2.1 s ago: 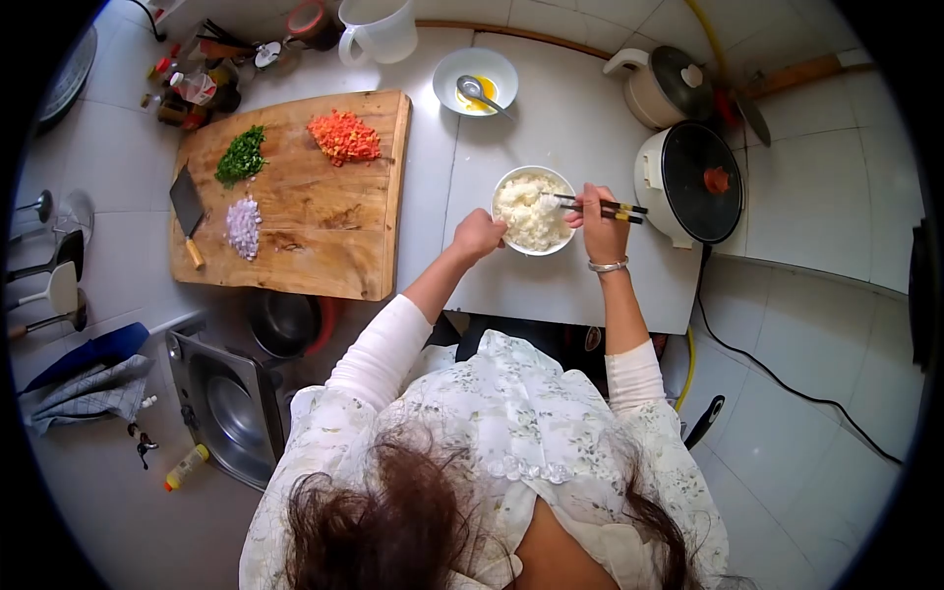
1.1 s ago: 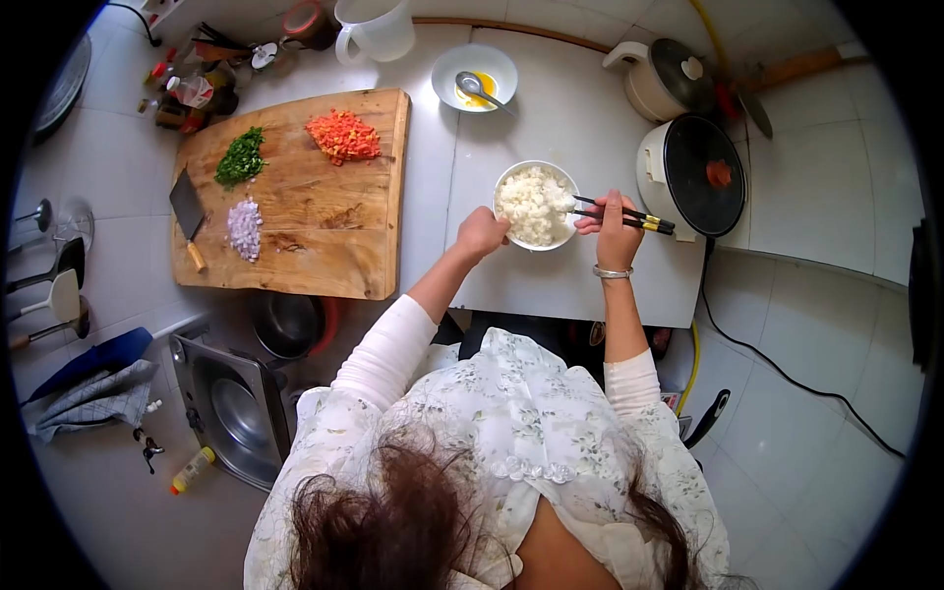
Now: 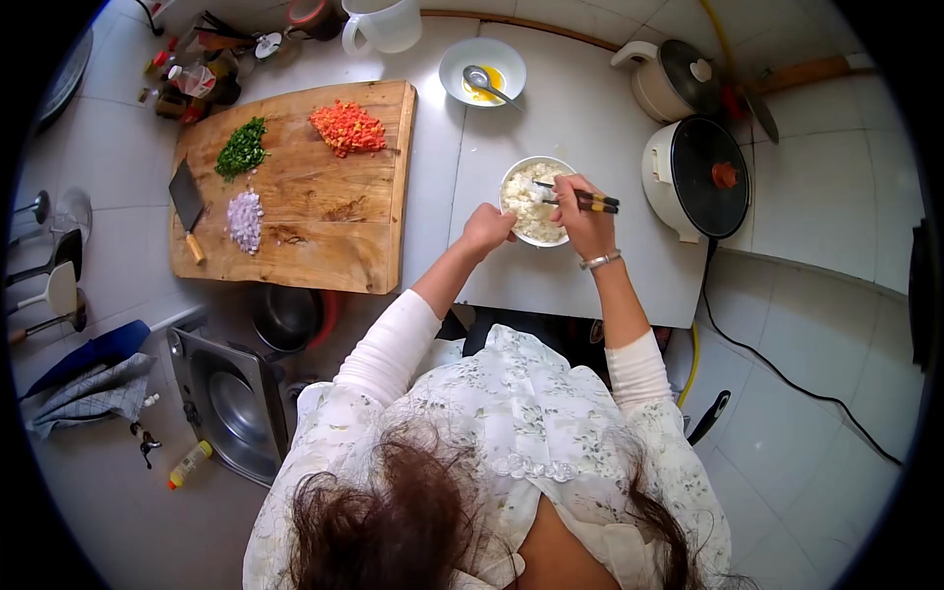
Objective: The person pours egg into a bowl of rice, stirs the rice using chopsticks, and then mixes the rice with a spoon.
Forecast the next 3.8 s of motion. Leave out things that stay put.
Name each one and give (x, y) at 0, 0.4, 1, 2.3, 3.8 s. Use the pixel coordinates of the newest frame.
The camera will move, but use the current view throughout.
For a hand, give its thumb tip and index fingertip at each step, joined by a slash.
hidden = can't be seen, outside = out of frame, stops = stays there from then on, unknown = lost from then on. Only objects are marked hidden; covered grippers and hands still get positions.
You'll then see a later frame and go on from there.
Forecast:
black chopsticks with gold bands: (578, 196) (574, 201) (574, 205) (589, 212) (572, 205)

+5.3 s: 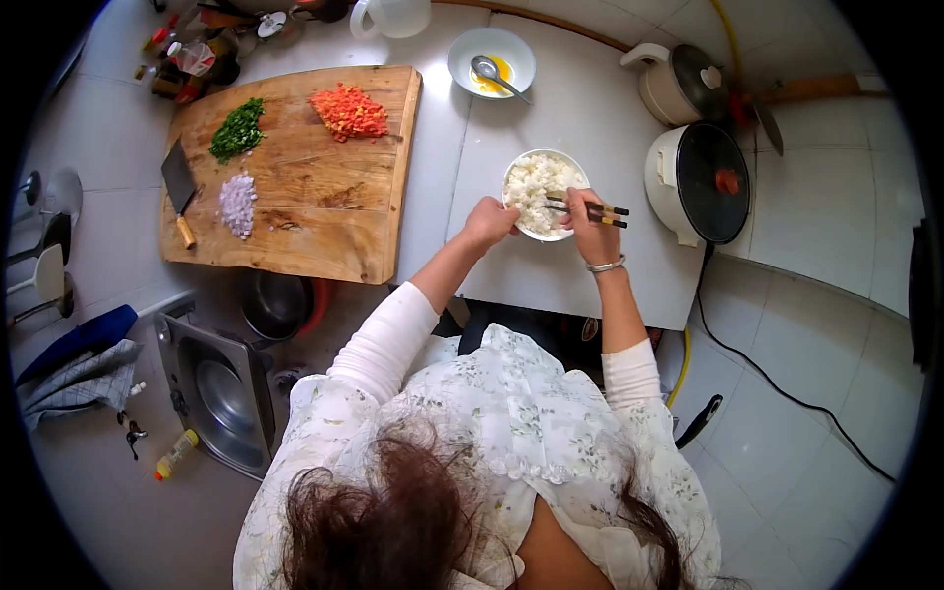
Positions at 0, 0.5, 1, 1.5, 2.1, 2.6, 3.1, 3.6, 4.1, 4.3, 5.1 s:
black chopsticks with gold bands: (587, 211) (596, 217) (609, 208) (601, 192) (632, 220) (598, 219) (620, 215) (607, 210) (630, 229) (625, 220) (609, 209)
right hand: (570, 191)/(565, 202) (587, 198)/(579, 204) (594, 185)/(588, 197) (586, 176)/(584, 185) (632, 197)/(617, 208) (586, 197)/(576, 208) (609, 192)/(598, 202) (596, 189)/(588, 198) (629, 214)/(616, 220) (617, 198)/(604, 205) (603, 189)/(592, 199)

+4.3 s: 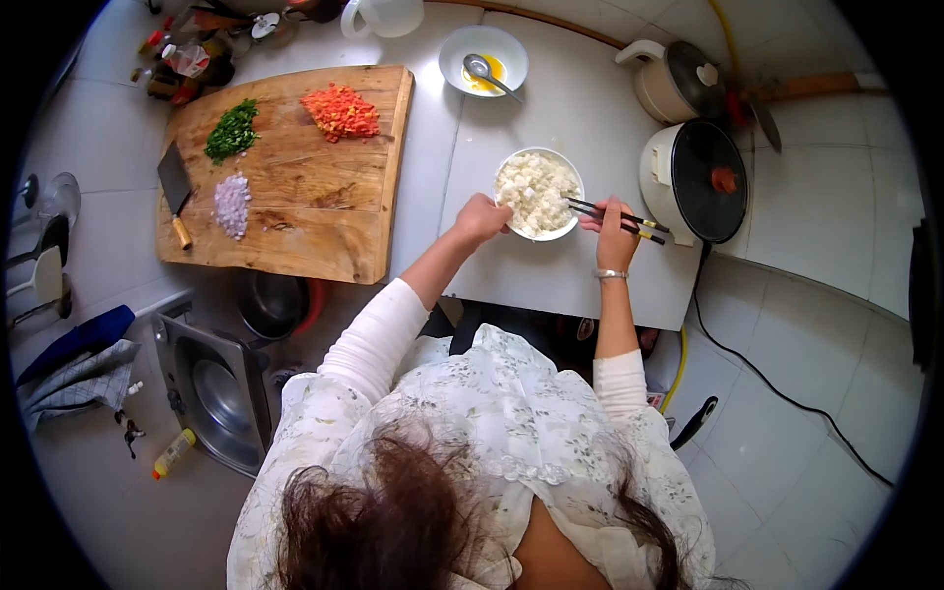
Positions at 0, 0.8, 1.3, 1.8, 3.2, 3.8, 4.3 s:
black chopsticks with gold bands: (618, 220) (600, 209) (595, 230) (490, 183) (477, 33) (463, 54) (463, 54)
metal spoon: (488, 75) (488, 75) (488, 75) (488, 75) (528, 64) (584, 177) (562, 204)
left hand: (508, 213)/(507, 224) (508, 212)/(507, 223) (489, 203)/(481, 231) (489, 162)/(506, 179) (479, 54)/(464, 42) (485, 150)/(473, 136) (498, 206)/(499, 228)
right hand: (610, 197)/(597, 205) (593, 188)/(583, 198) (582, 206)/(583, 215) (484, 198)/(476, 181) (540, 97)/(537, 109) (604, 225)/(596, 212) (576, 240)/(570, 223)

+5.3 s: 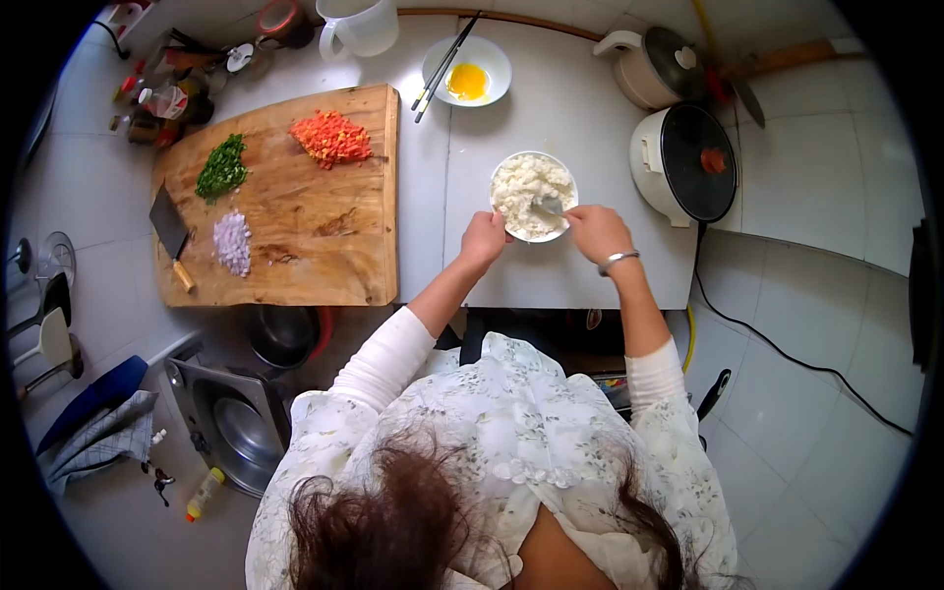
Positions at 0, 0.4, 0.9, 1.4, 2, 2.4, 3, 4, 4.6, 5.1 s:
metal spoon: (558, 211) (545, 218) (540, 212) (531, 212) (540, 200) (529, 206) (534, 210) (539, 208) (566, 201) (575, 197)
right hand: (572, 214)/(569, 217) (552, 227)/(552, 232) (552, 218)/(549, 220) (545, 221)/(543, 221) (553, 211)/(549, 211) (542, 217)/(539, 217) (552, 221)/(548, 219) (555, 223)/(550, 222) (580, 216)/(573, 213) (592, 214)/(584, 211)

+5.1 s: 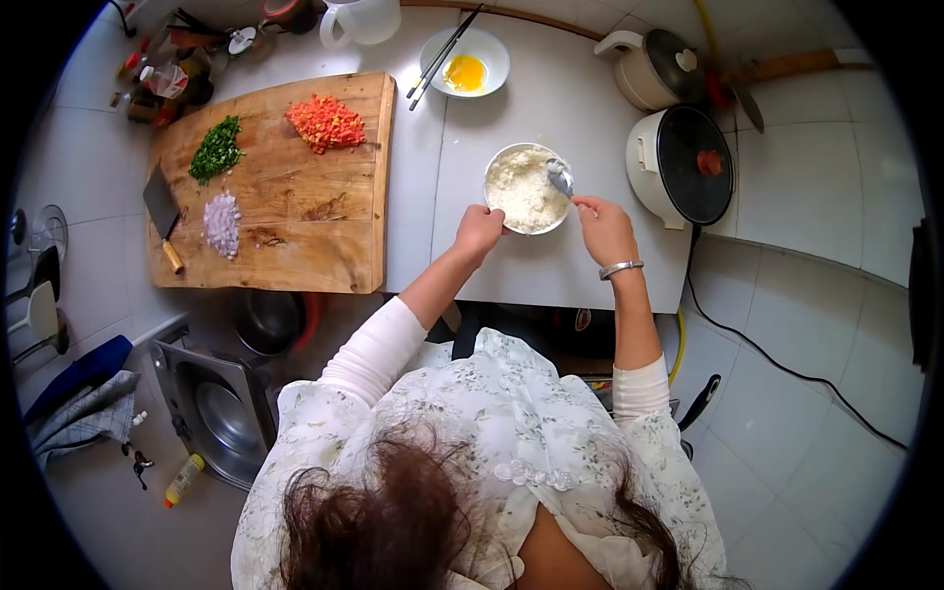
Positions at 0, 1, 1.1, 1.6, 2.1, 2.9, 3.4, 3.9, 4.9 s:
metal spoon: (566, 189) (565, 200) (556, 196) (547, 179) (548, 200) (575, 201) (567, 193) (555, 185) (569, 196)
left hand: (500, 215)/(506, 230) (497, 213)/(492, 220) (497, 212)/(488, 215) (495, 210)/(485, 211) (496, 209)/(491, 214) (521, 221)/(528, 223) (525, 224)/(532, 217) (502, 210)/(508, 220) (514, 222)/(518, 232)
right hand: (584, 207)/(576, 205) (584, 213)/(581, 211) (568, 209)/(567, 212) (567, 206)/(555, 187) (573, 217)/(564, 207) (588, 222)/(586, 215) (573, 202)/(572, 194) (580, 210)/(575, 197) (576, 204)/(574, 203)

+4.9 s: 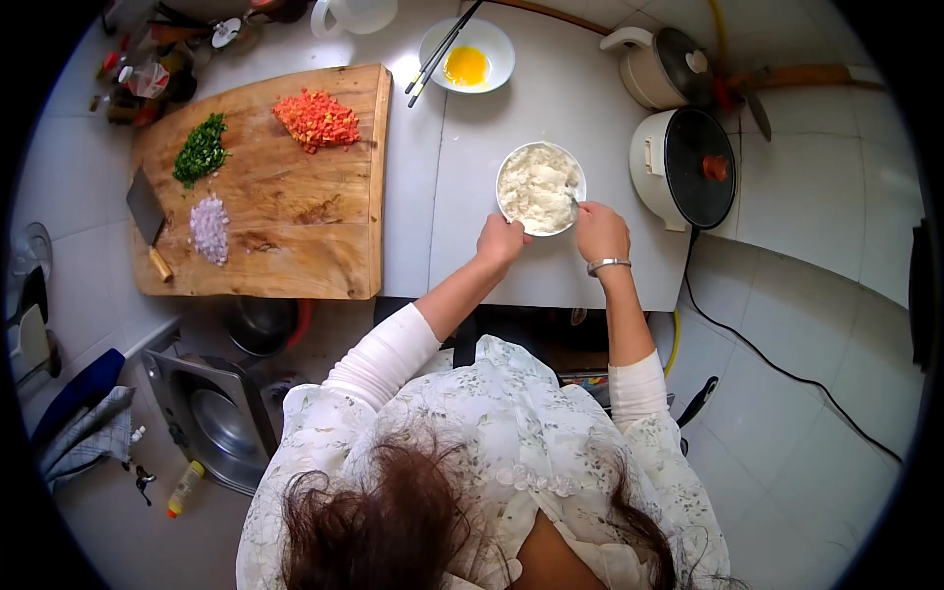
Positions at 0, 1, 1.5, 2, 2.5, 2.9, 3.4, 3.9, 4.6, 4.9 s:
metal spoon: (575, 201) (595, 207) (580, 205) (569, 211) (578, 211) (582, 192) (563, 207) (569, 184) (569, 208) (562, 202)
left hand: (517, 225)/(522, 234) (502, 199)/(494, 206) (511, 215)/(498, 216) (506, 214)/(504, 220) (509, 213)/(509, 224) stops
right hand: (583, 210)/(580, 208) (604, 238)/(606, 224) (585, 220)/(585, 208) (578, 241)/(571, 215) (582, 223)/(580, 212) (595, 227)/(593, 208) (583, 240)/(570, 216) (579, 217)/(573, 194) (594, 249)/(581, 221) (585, 236)/(573, 213)

